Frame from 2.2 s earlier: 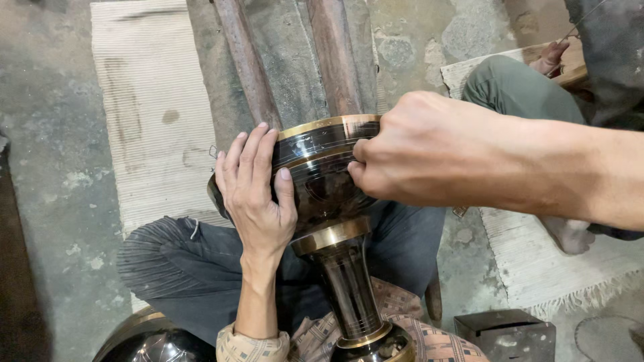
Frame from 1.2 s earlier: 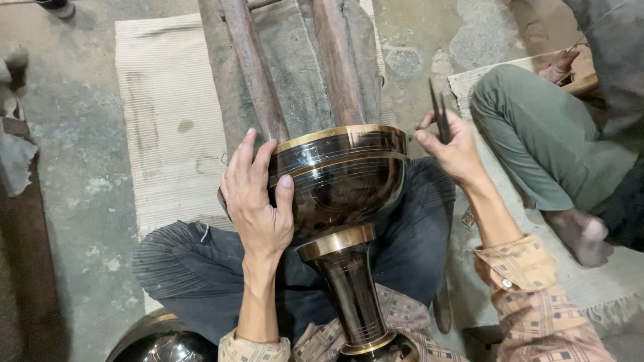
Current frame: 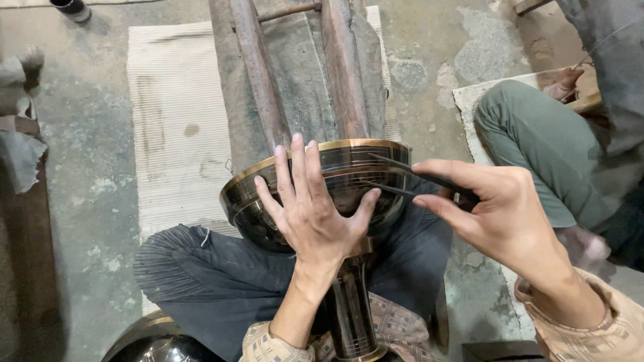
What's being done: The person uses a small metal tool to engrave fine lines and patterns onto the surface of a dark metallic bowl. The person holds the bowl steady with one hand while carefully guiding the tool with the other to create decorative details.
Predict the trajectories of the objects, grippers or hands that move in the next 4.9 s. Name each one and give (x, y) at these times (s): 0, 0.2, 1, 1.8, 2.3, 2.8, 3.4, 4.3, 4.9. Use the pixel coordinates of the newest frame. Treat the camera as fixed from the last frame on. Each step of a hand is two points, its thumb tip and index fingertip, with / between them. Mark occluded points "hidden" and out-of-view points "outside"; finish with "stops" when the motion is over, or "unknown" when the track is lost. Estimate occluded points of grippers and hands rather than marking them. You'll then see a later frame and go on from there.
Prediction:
metal divider compass: (428, 183) (419, 187) (415, 189) (413, 188) (411, 187) (410, 187) (405, 187) (359, 198) (377, 206)
left hand: (374, 191)/(309, 142) (368, 191)/(310, 143) (367, 192)/(311, 144) (368, 191)/(311, 144) (367, 192)/(312, 145) (368, 191)/(311, 143) (364, 196)/(311, 143) (304, 182)/(309, 144) (303, 180)/(309, 144)
right hand: (420, 202)/(420, 166) (414, 207)/(411, 171) (411, 210)/(403, 174) (411, 211)/(399, 175) (410, 210)/(400, 175) (408, 210)/(398, 176) (400, 206)/(394, 166) (372, 240)/(351, 197) (397, 242)/(372, 204)

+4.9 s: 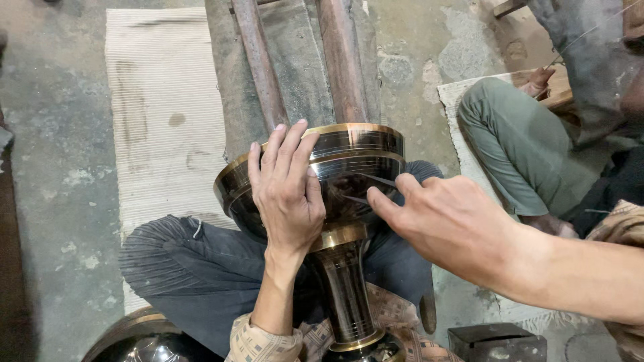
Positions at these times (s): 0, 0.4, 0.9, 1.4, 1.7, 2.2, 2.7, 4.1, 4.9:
black and brass pedestal bowl: (324, 197) (324, 195) (326, 193) (331, 190) (334, 190) (333, 191) (332, 192) (336, 197) (338, 194)
metal divider compass: (380, 191) (376, 193) (386, 196) hidden hidden hidden hidden (421, 168) (431, 175)
left hand: (306, 167)/(313, 129) (308, 169)/(314, 130) (306, 170)/(314, 130) (308, 171)/(314, 131) (309, 169)/(315, 132) (307, 168)/(312, 130) (304, 169)/(309, 131) (348, 202)/(318, 143) (380, 185)/(328, 129)
right hand: (401, 226)/(375, 189) (377, 217)/(378, 180) (417, 213)/(383, 173) (418, 185)/(377, 163) (413, 179)/(381, 163) (408, 166)/(391, 159) (401, 166)/(391, 159) (417, 184)/(414, 158) (425, 191)/(432, 161)

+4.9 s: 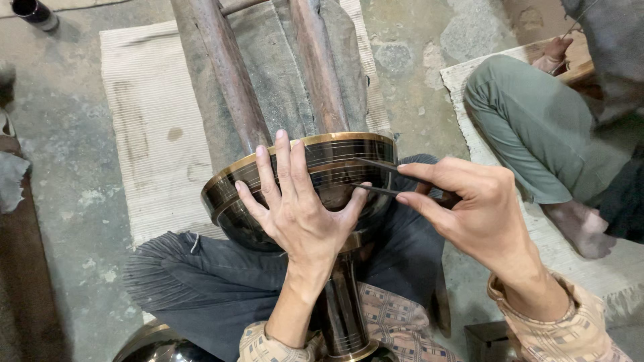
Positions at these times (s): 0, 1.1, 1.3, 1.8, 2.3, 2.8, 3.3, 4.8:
black and brass pedestal bowl: (315, 205) (313, 205) (313, 205) (314, 205) (313, 205) (314, 204) (313, 204) (297, 211)
metal divider compass: (409, 181) (406, 182) (406, 183) (406, 183) (406, 184) (405, 185) (404, 184) (345, 197)
right hand: (404, 198)/(408, 166) (401, 198)/(404, 169) (401, 198)/(404, 169) (402, 198)/(403, 170) (402, 199)/(403, 171) (402, 200)/(402, 172) (401, 200)/(399, 172) (368, 229)/(337, 189)

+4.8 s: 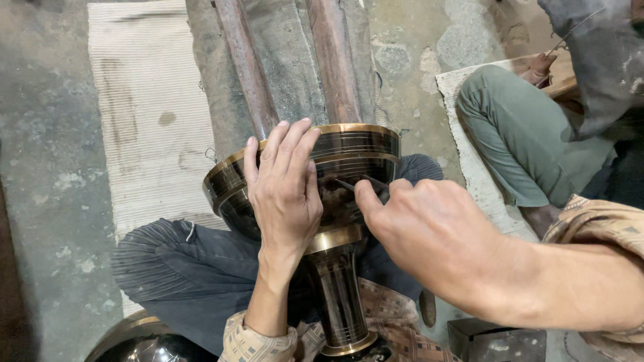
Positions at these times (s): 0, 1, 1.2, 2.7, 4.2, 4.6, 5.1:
metal divider compass: (370, 185) (385, 197) (387, 194) hidden (409, 143) (368, 138) (407, 167)
right hand: (393, 217)/(361, 177) (422, 227)/(374, 196) (426, 217)/(380, 193) (421, 168)/(386, 155) (389, 160)/(405, 148) (351, 162)/(373, 127) (401, 193)/(402, 142)

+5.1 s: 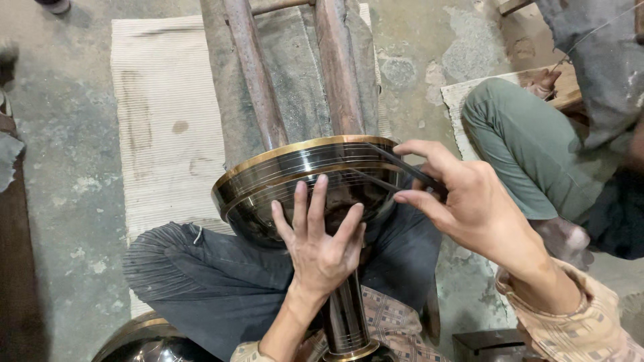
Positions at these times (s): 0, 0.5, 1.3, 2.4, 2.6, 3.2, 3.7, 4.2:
black and brass pedestal bowl: (322, 206) (324, 207) (321, 209) (323, 206) (323, 206) (319, 208) (309, 209) (311, 208)
metal divider compass: (402, 173) (429, 149) (411, 132) (371, 178) (369, 178) (338, 186) (316, 193) (337, 198)
left hand: (360, 225)/(361, 206) (357, 232)/(302, 196) (343, 233)/(267, 208) (366, 220)/(353, 181) (366, 219)/(352, 180) (354, 220)/(314, 194) (316, 212)/(262, 170) (314, 214)/(262, 169)
right hand: (397, 198)/(399, 149) (405, 172)/(426, 158) (392, 156)/(413, 139) (376, 197)/(359, 164) (374, 197)/(355, 164) (388, 198)/(351, 161) (345, 230)/(326, 199) (362, 224)/(355, 203)

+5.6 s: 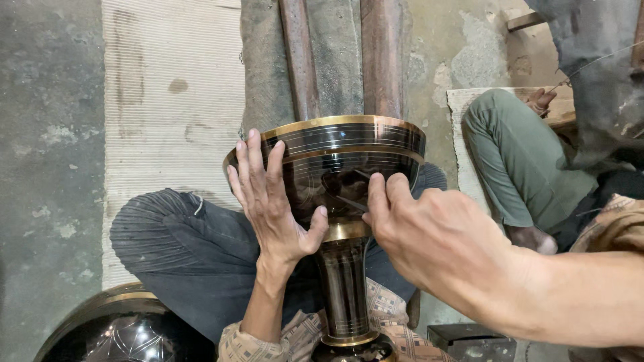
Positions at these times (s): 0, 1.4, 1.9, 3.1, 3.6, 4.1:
black and brass pedestal bowl: (332, 191) (332, 187) (340, 181) (346, 183) (338, 194) (355, 190)
metal divider compass: (360, 193) hidden hidden (451, 138) (425, 143) (441, 166)
left hand: (327, 203)/(276, 142) (306, 174)/(280, 135) (307, 173)/(278, 133) (330, 185)/(276, 133) (276, 178)/(236, 137) (367, 189)/(307, 128)
right hand: (386, 227)/(377, 178) (418, 201)/(429, 188) (416, 171)/(423, 161) (430, 152)/(442, 129) (405, 162)/(420, 134) (438, 188)/(438, 153)

